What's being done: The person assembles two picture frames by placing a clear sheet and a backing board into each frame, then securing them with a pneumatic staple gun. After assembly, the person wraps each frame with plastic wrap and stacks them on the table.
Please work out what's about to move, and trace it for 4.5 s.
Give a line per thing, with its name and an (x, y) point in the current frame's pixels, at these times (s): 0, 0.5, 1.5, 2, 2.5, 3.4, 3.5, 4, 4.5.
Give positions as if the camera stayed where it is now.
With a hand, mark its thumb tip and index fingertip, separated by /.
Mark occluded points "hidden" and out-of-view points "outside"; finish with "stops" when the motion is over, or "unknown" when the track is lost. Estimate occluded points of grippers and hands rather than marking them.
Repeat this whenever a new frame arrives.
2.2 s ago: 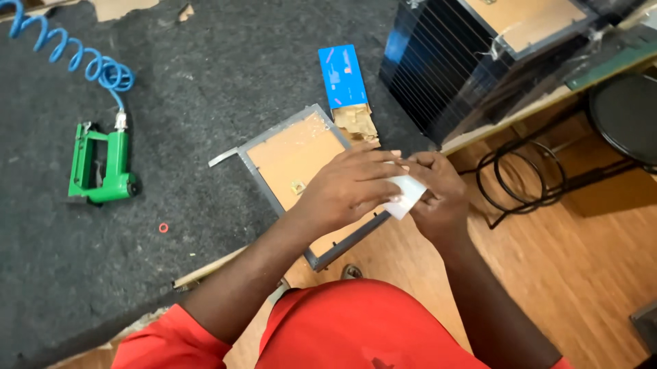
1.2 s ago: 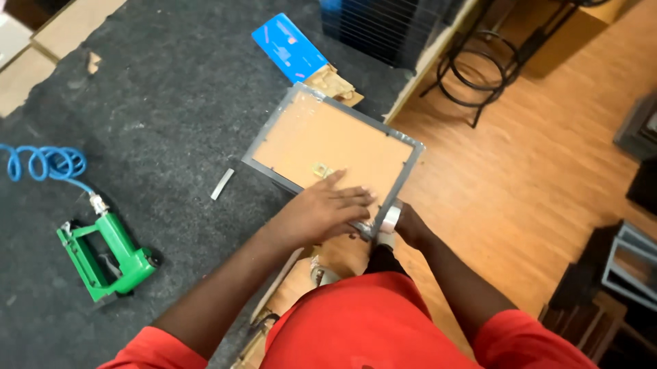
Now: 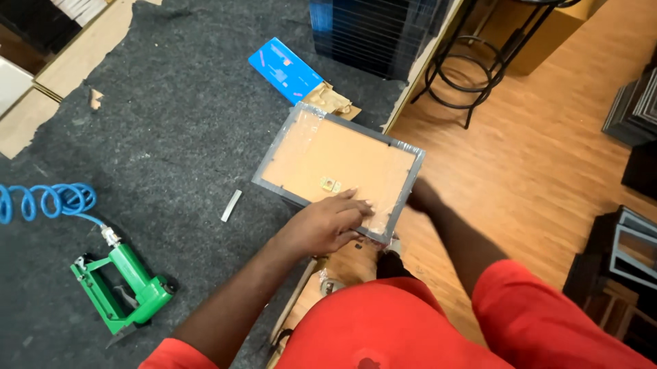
roll of clear plastic wrap: (376, 238) (355, 275) hidden hidden (409, 217) (441, 137) (427, 124) (380, 119) (383, 115)
left hand: (357, 238)/(355, 229) (354, 231)/(350, 221) (354, 207)/(358, 199) (436, 163)/(421, 162) (418, 183)/(406, 186) (442, 139)/(418, 143) (437, 139)/(409, 143) (305, 195)/(309, 188) (334, 224)/(345, 243)
right hand: (400, 193)/(401, 187) (369, 274)/(369, 269) (396, 190)/(391, 178) (400, 184)/(394, 185) (412, 200)/(398, 202) (446, 144)/(439, 124) (429, 126)/(419, 116) (386, 116)/(389, 125) (426, 132)/(402, 148)

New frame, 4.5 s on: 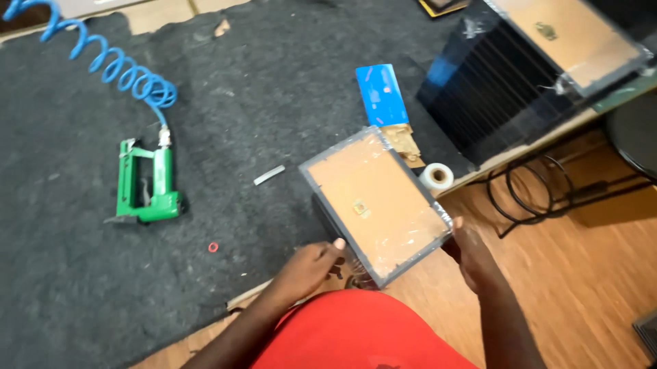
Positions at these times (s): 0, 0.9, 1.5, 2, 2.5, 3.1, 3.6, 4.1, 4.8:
plastic-wrapped bundle of black picture frames: (374, 208) (383, 204) (354, 208) (296, 199) (288, 201) (287, 202) (294, 192) (627, 50) outside
left hand: (339, 240)/(337, 263) (347, 131)/(351, 151) (265, 160)/(292, 158) (193, 256)/(225, 230) (272, 204)/(237, 165) (172, 207)/(198, 180) (237, 145)/(272, 140) outside outside
right hand: (467, 216)/(436, 215) (461, 231)/(417, 221) (457, 222)/(419, 202) (389, 178)/(362, 166) (306, 189)/(319, 143) (395, 183)/(377, 148) (367, 214)/(364, 209) outside outside

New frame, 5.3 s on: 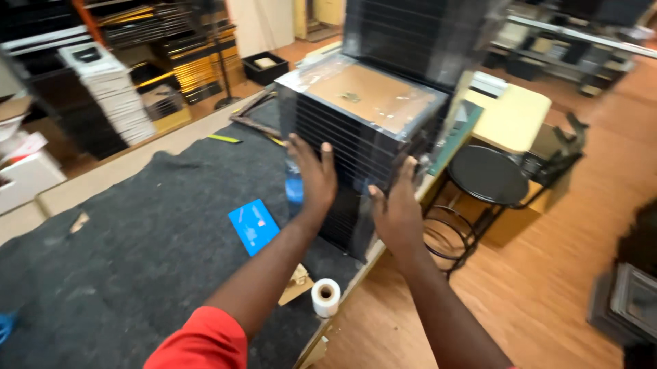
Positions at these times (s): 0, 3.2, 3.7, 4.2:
left hand: (330, 147)/(296, 135) (592, 213)/(586, 216) unknown

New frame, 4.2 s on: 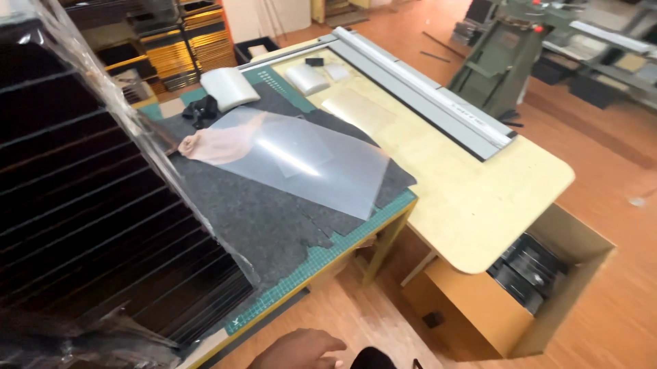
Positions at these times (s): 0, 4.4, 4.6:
clear plastic sheet: (291, 160) (170, 140) (159, 144)
left hand: (336, 363)/(340, 347) (319, 215)/(315, 212) unknown
right hand: (546, 346)/(543, 333) (248, 98)/(245, 103) (182, 54)/(173, 71)

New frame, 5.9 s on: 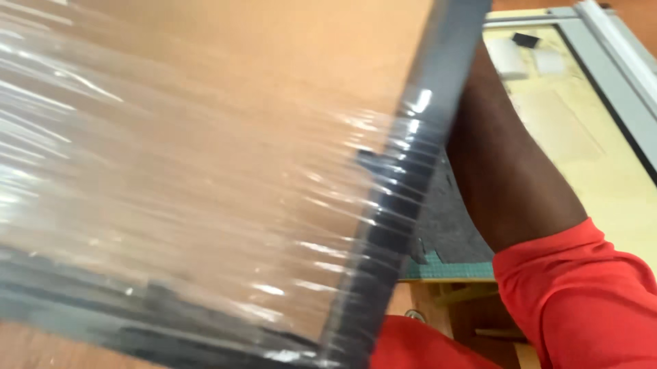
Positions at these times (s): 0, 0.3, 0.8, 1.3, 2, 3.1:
plastic-wrapped bundle of black picture frames: (221, 174) (379, 149) outside outside (640, 180) hidden
left hand: (280, 165)/(246, 127) (370, 163)/(360, 128) (565, 71)/(559, 47) (638, 151)/(619, 152) (574, 137)/(576, 147) (260, 310)/(279, 279)
right hand: (426, 29)/(402, 31) (593, 86)/(562, 79) outside outside outside (324, 95)/(319, 100)

